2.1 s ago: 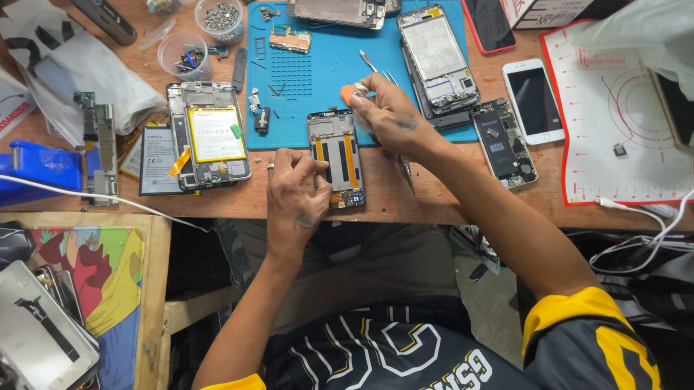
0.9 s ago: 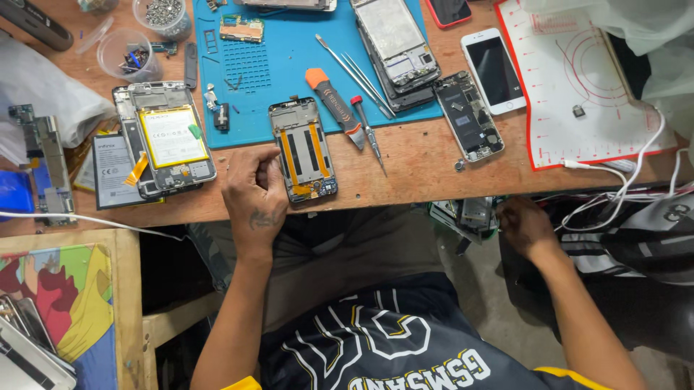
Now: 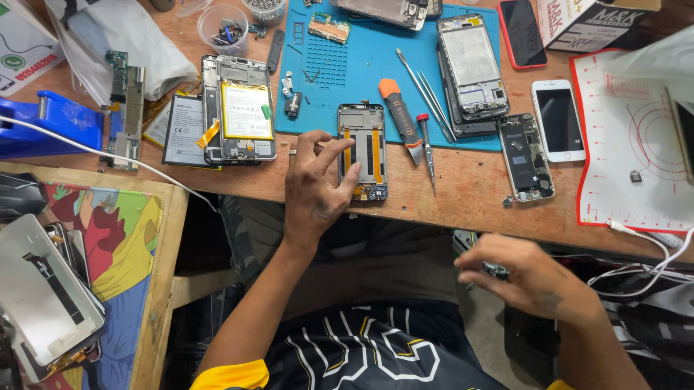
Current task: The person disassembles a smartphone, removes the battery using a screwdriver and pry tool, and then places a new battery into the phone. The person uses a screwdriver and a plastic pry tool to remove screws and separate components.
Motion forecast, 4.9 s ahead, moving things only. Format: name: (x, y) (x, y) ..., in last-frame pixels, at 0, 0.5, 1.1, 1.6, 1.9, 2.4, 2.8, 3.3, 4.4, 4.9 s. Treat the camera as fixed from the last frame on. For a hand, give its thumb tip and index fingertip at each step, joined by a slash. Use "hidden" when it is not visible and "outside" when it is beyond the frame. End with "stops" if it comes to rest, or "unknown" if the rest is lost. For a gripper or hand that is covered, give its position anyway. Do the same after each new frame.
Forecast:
right hand: (464, 284)/(459, 268) (380, 134)/(373, 119) (375, 127)/(381, 125) (383, 124)/(387, 122) (384, 130)/(389, 127) (380, 134)/(390, 112) (386, 189)/(389, 178) (376, 189)/(381, 181) (375, 196)/(373, 186) (395, 156)/(406, 139)

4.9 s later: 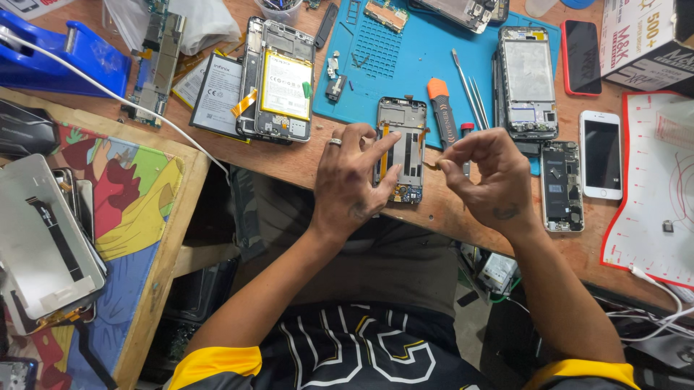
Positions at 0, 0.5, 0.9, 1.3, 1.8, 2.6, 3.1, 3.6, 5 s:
orange flex ribbon cable: (427, 155) (413, 160) (401, 194) (406, 188) hidden hidden hidden hidden hidden
left hand: (397, 170)/(394, 134) (402, 172)/(405, 160) (397, 178)/(412, 158) (388, 185)/(379, 181) (404, 203)/(392, 205) outside outside outside (390, 205)/(387, 176)
right hand: (443, 161)/(458, 147) (441, 163)/(452, 147) (440, 158)/(450, 146) (415, 184)/(427, 185) (431, 171)/(437, 172) (425, 158)/(429, 156) (424, 151)/(427, 146) (435, 148)/(440, 149) (439, 168)/(440, 155)

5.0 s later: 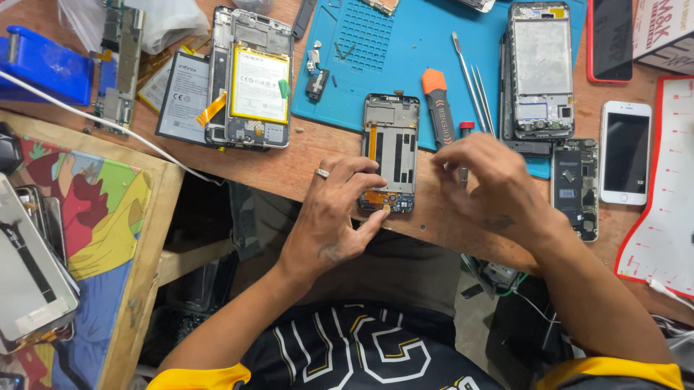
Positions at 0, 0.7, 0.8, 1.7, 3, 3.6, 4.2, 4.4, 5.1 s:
opened smartphone frame: (389, 153) (386, 145) (384, 140) (386, 135) (384, 136) (383, 138) (388, 134) stops
red-capped precision screwdriver: (465, 163) (465, 163) (465, 163) (459, 168) (463, 169) (466, 166) (404, 177) (405, 177) (460, 179)
left hand: (383, 214)/(380, 184) (384, 207)/(377, 169) (382, 201)/(375, 165) (387, 199)/(378, 169) (375, 162)/(379, 158) (367, 167)/(362, 167) (329, 131)/(335, 139) (319, 124)/(326, 130) (374, 172)/(371, 173)
right hand: (439, 172)/(441, 159) (480, 120)/(487, 111) (463, 142)/(470, 122) (457, 171)/(461, 159) (460, 177)/(477, 156) (460, 172)/(479, 153) (411, 191)/(410, 170) (410, 190)/(410, 172) (432, 183)/(437, 161)

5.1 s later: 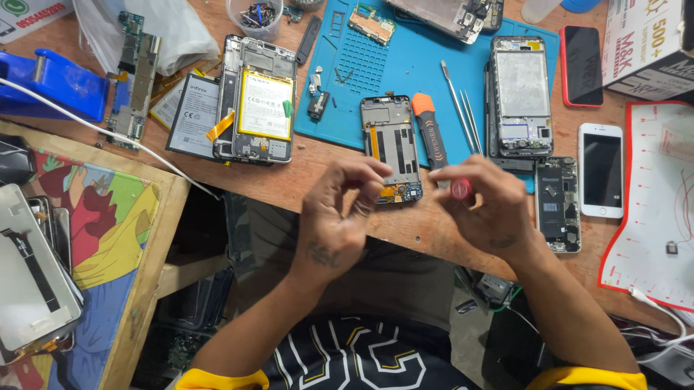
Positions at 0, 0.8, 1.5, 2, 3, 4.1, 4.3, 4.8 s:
red-capped precision screwdriver: (457, 190) hidden hidden (479, 166) (472, 186) (456, 187) (453, 188) (449, 190)
left hand: (379, 183)/(375, 184) (368, 158)/(367, 160) (365, 153)/(367, 145) (332, 129)/(349, 129) (305, 214)/(304, 185) (388, 221)/(383, 206) (398, 213)/(400, 183) (398, 206)/(400, 176)
right hand: (430, 194)/(435, 174) outside outside (479, 161)/(470, 164) (451, 192)/(492, 153) (435, 190)/(466, 151) (430, 192)/(463, 156) (432, 194)/(463, 161)

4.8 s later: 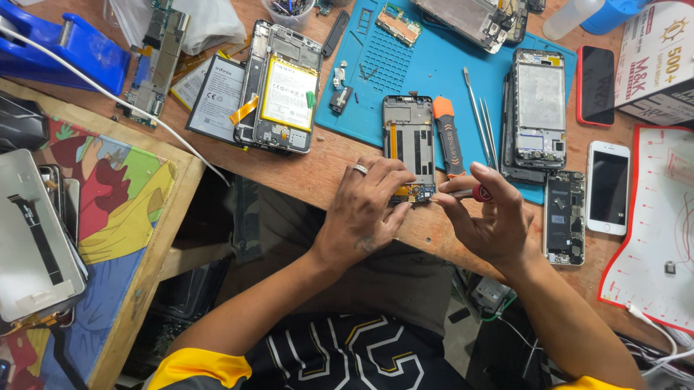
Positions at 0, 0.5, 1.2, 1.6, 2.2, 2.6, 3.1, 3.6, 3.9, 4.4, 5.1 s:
red-capped precision screwdriver: (460, 195) (459, 197) (445, 197) (449, 185) (447, 187) (447, 188) (452, 190) (449, 192) (454, 189) (460, 190) (471, 183)
right hand: (441, 198)/(478, 168) (438, 201)/(475, 170) (425, 203)/(453, 173) (440, 195)/(459, 158) (447, 195)/(459, 163) (443, 202)/(461, 170) (445, 205)/(462, 175) (440, 198)/(461, 173) (447, 193)/(465, 167) (441, 192)/(467, 160) (459, 182)/(498, 146)

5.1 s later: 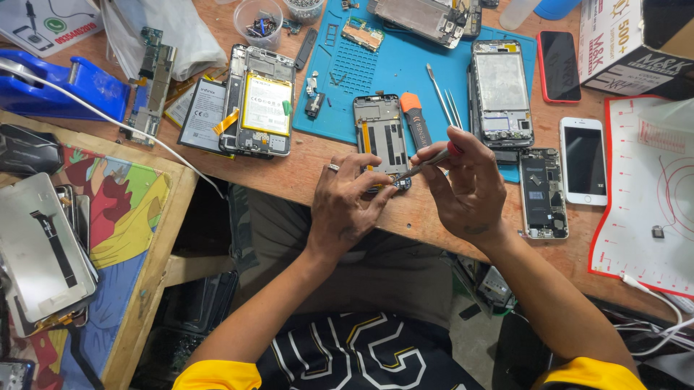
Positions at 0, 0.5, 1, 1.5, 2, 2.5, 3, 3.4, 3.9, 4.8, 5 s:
red-capped precision screwdriver: (424, 164) (461, 140) (461, 132) (448, 162) (437, 141) stops
small dark blue circuit board: (401, 183) (401, 183) (401, 183) (401, 183) (399, 184) (398, 184) (398, 186) (398, 186) (413, 171) (401, 173) (399, 173)
left hand: (394, 192)/(386, 183) (339, 40)/(333, 41) unknown
right hand: (425, 169)/(449, 131) (454, 143)/(489, 99) (451, 146)/(471, 103) (421, 170)/(424, 145) (402, 195)/(401, 166) (399, 198)/(393, 173) (399, 198)/(395, 171) (397, 203)/(399, 164) (413, 179)/(412, 156) (414, 176)/(409, 159) (413, 181)/(407, 161)

